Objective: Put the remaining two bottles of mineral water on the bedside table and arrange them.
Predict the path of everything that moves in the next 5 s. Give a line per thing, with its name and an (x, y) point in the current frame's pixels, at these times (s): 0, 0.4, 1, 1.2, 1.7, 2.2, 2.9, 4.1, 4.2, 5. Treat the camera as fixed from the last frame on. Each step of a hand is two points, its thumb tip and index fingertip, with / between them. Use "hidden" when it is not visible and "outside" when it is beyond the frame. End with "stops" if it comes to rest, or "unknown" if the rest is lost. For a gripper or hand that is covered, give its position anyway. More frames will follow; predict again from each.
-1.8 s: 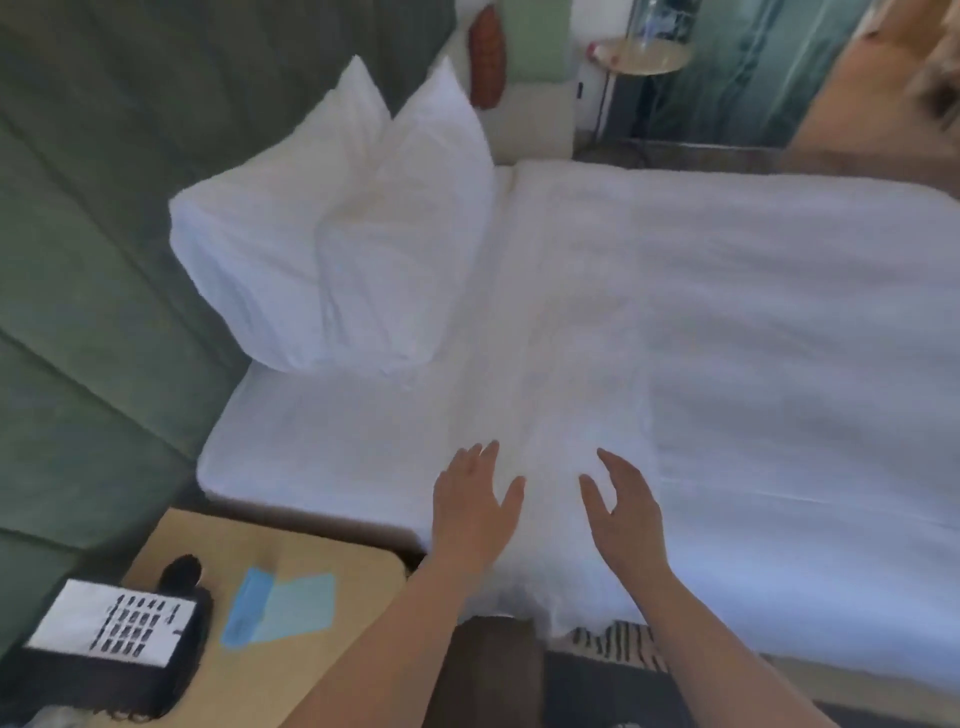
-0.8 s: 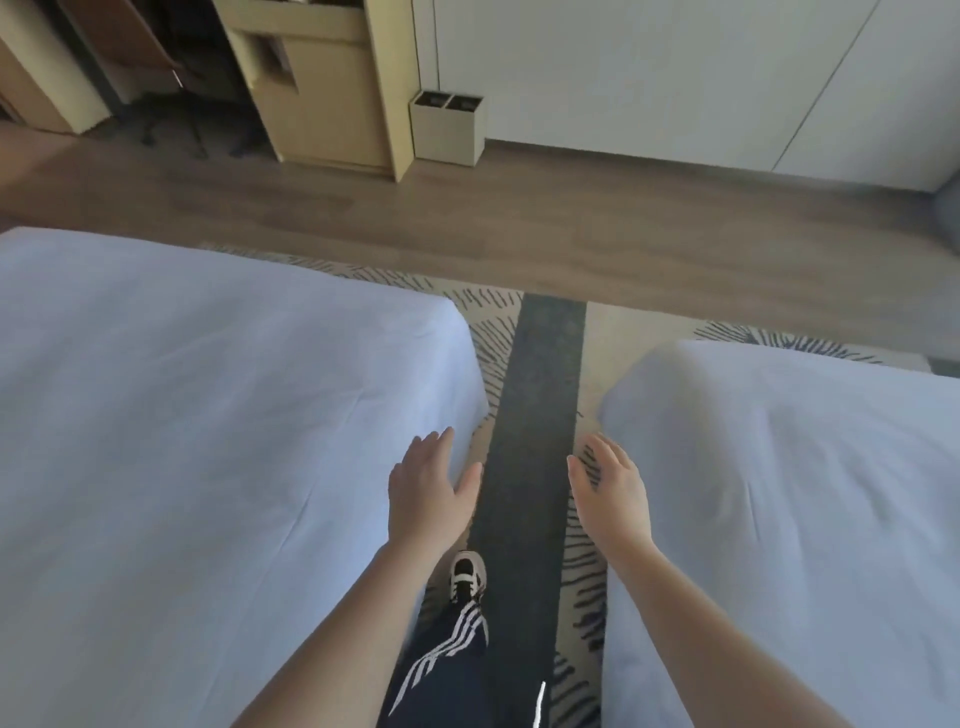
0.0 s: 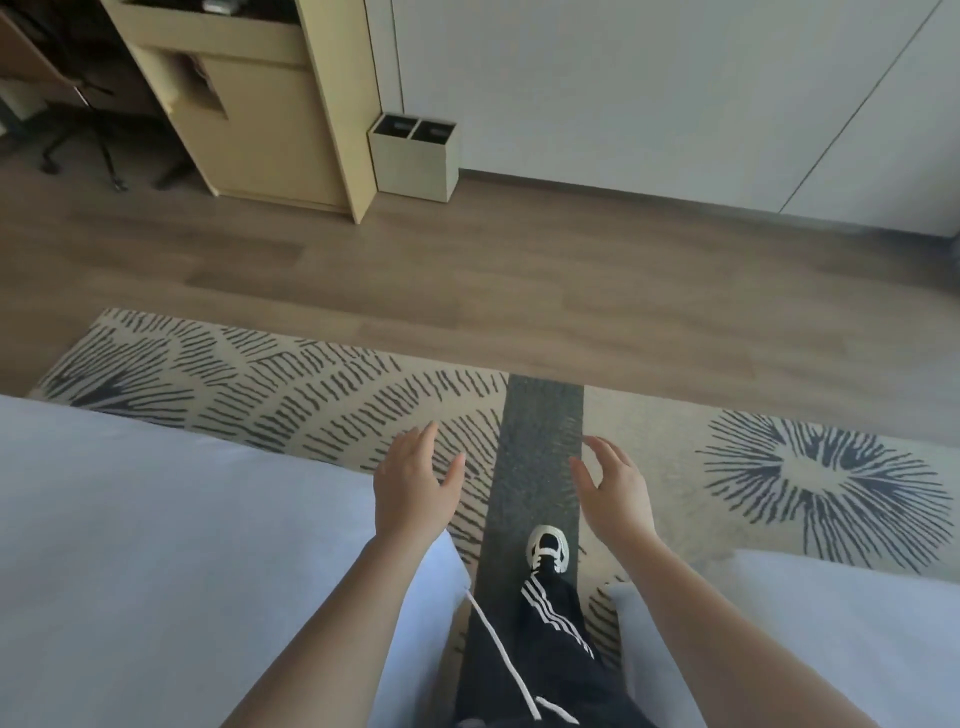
left hand: (459, 453)/(433, 422) (425, 261)/(396, 253) (238, 174)/(209, 178) (156, 132)/(128, 136) (70, 78)/(45, 84) outside outside outside outside outside
right hand: (574, 457)/(583, 433) (500, 247)/(502, 239) (301, 160)/(301, 161) (237, 116)/(237, 116) (133, 69)/(133, 70) (32, 6)/(37, 9) outside outside outside outside

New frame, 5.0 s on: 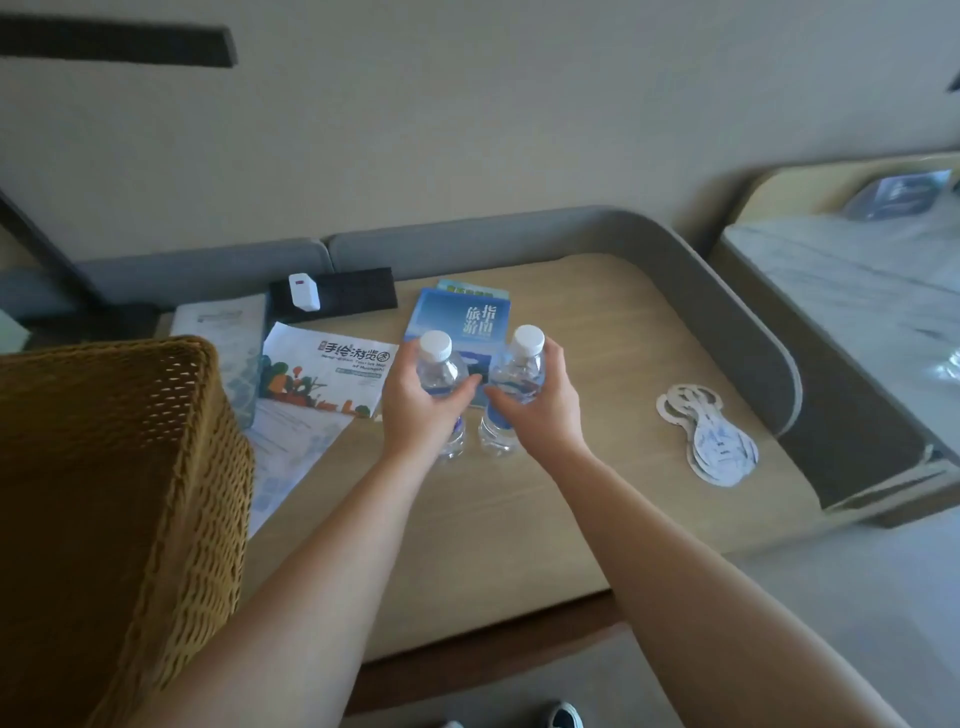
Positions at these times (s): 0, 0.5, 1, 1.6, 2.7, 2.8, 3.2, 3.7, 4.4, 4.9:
clear water bottle with blue label: (442, 393) (589, 438) outside outside outside outside outside outside hidden hidden
clear water bottle with blue label: (513, 390) (694, 471) outside outside outside outside outside hidden hidden hidden
left hand: (478, 376)/(440, 353) (648, 427)/(608, 403) outside outside outside outside outside unknown
right hand: (483, 387)/(522, 341) (673, 456)/(740, 430) outside outside outside outside unknown

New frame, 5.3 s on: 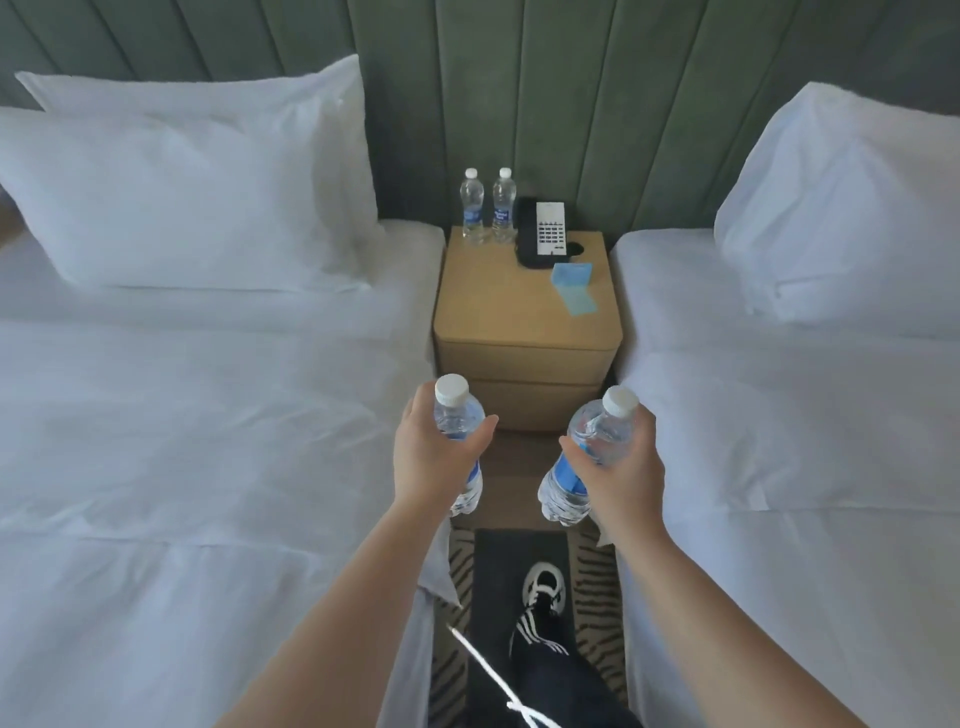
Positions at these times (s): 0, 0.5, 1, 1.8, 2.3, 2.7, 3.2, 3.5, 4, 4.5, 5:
clear water bottle with blue label: (459, 443) (505, 277) (490, 240) (476, 240) stops
clear water bottle with blue label: (588, 456) (597, 281) (561, 232) (507, 239) stops
clear water bottle with blue label: (473, 207) (473, 207) (473, 207) (473, 207) (473, 207) (473, 207) (473, 203) (473, 202) (474, 195) (476, 190) (476, 183)
clear water bottle with blue label: (504, 207) (504, 207) (504, 207) (504, 207) (504, 207) (504, 207) (505, 202) (504, 200) (503, 196) (499, 193) (498, 185)
left hand: (493, 415)/(457, 395) (533, 247)/(507, 237) (511, 212)/(490, 206) (488, 228)/(476, 211) (491, 220)/(471, 211) (467, 167)/(452, 170) (479, 194)/(470, 182) (487, 193)/(465, 185) (477, 195)/(471, 181) (480, 192)/(466, 171) (487, 228)/(473, 216)
right hand: (562, 439)/(610, 402) (578, 265)/(609, 242) (544, 221)/(566, 201) (492, 237)/(508, 223) (489, 239)/(508, 223) (508, 175)/(525, 168) (500, 191)/(509, 186) (501, 190)/(510, 183) (502, 187)/(506, 180) (499, 186)/(501, 177) (505, 219)/(508, 204)

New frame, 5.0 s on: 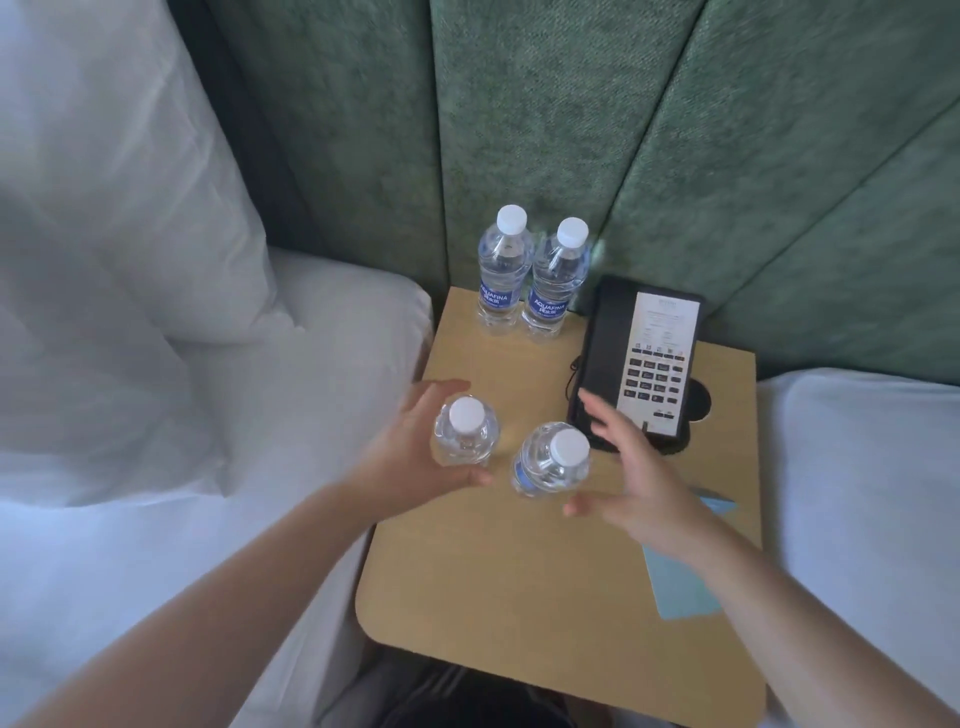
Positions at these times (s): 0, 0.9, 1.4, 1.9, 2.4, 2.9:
clear water bottle with blue label: (465, 432) (463, 362) (469, 357) (468, 357) (477, 353) (503, 317)
clear water bottle with blue label: (550, 459) (555, 365) (558, 364) (549, 371) (546, 365) (560, 334)
left hand: (498, 484)/(473, 391) (484, 356)/(474, 313) (502, 343)/(451, 316) (505, 344)/(451, 317) (511, 339)/(463, 312) (537, 303)/(494, 280)
right hand: (552, 506)/(573, 394) (545, 387)/(555, 324) (542, 368)/(570, 319) (554, 385)/(543, 319) (532, 372)/(555, 320) (552, 329)/(575, 288)

